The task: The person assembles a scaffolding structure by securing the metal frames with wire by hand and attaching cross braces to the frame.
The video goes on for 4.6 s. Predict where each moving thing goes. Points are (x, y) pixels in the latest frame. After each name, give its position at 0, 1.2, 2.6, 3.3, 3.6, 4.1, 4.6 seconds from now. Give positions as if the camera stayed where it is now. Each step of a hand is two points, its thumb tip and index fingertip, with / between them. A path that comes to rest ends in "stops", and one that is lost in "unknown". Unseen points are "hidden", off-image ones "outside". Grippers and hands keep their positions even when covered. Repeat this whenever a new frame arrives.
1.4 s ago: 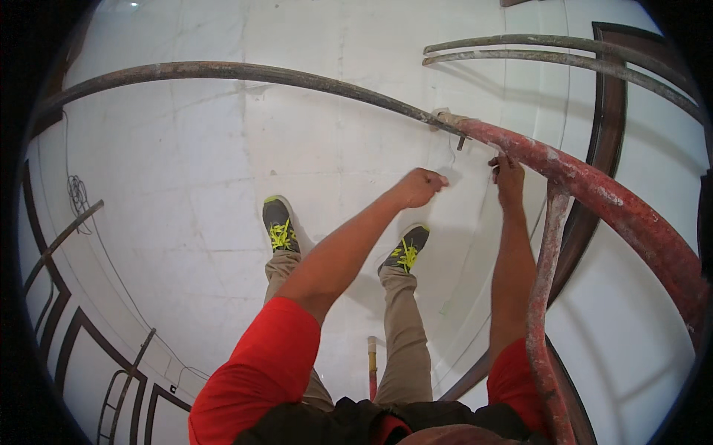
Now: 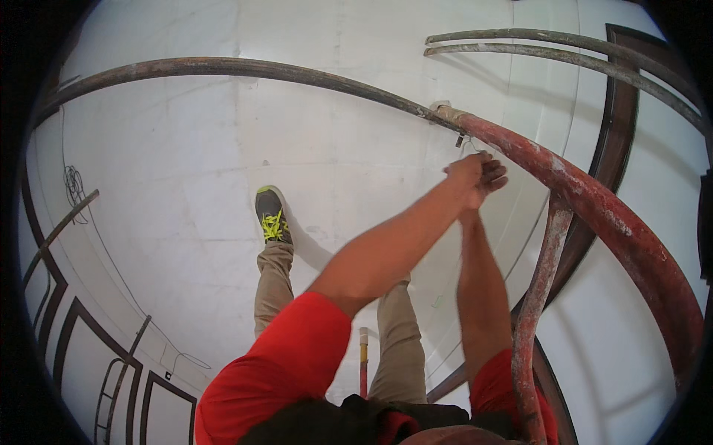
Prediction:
grey metal cross brace: (568, 47) (568, 47) (568, 47) (568, 47) (568, 47) (680, 184) hidden
left hand: (488, 155)/(493, 154) (479, 158)/(486, 159) (246, 342)/(240, 329) (98, 285)/(108, 265) (42, 302)/(43, 287) unknown
right hand: (457, 170)/(451, 163) (477, 159)/(485, 154) (356, 321)/(363, 305) unknown

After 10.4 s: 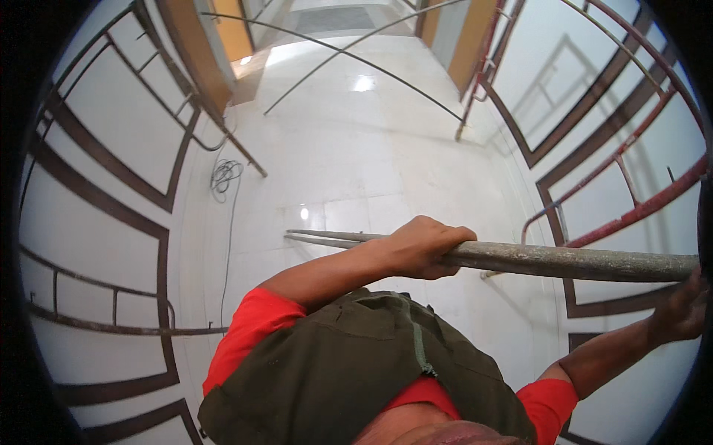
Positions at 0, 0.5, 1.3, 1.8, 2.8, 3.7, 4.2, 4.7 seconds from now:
grey metal cross brace: (446, 251) (432, 234) (342, 214) (304, 181) (349, 154) (317, 162) (339, 160) (357, 160)
left hand: (457, 266)/(471, 246) (477, 259)/(465, 232) (328, 121)/(339, 120) (301, 74)/(325, 74) (386, 81)/(387, 81) (393, 80)/(396, 73) (405, 79)/(395, 73) (419, 93)/(407, 82)

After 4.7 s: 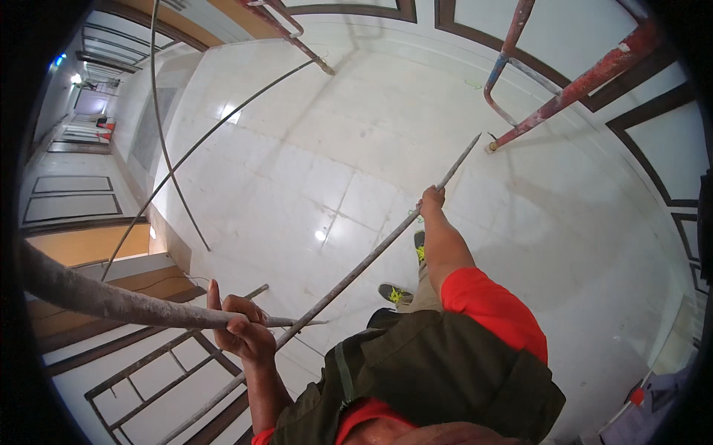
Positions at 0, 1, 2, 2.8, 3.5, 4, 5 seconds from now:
grey metal cross brace: (299, 324) (322, 300) (322, 294) (321, 300) (327, 321) (338, 329) (324, 324)
left hand: (230, 325)/(209, 277) (274, 281)/(243, 235) (271, 270)/(240, 227) (294, 268)/(268, 226) (309, 248)/(299, 223) (322, 258)/(297, 218) (324, 252)/(307, 224)
right hand: (440, 181)/(430, 185) (447, 175)/(447, 175) (448, 174)/(447, 175) (450, 185)/(459, 187) (547, 179)/(542, 182) (563, 201)/(560, 205) (565, 160)/(565, 162)

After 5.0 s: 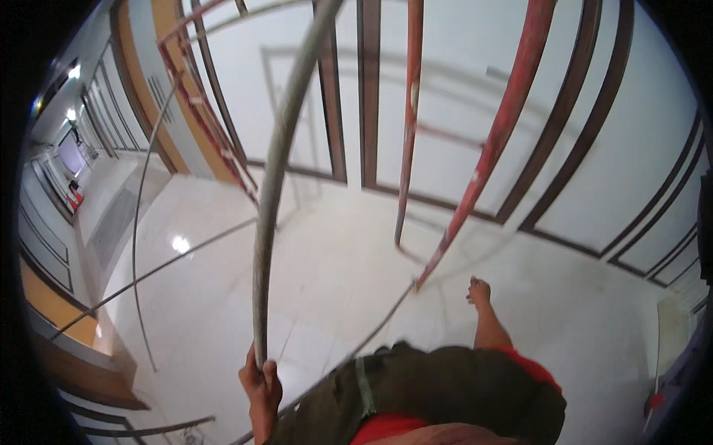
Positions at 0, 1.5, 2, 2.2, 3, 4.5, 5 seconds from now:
grey metal cross brace: (273, 406) (307, 373) (325, 369) (328, 375) (340, 375) (355, 431) (345, 444)
left hand: (274, 352)/(263, 337) (307, 372)/(306, 366) (328, 379)/(327, 376) (333, 374)/(330, 372) (348, 376)/(344, 370) (413, 318)/(387, 312) (419, 345)/(393, 360)
right hand: (480, 279)/(481, 281) outside/(544, 18) (542, 8)/(544, 26) stops

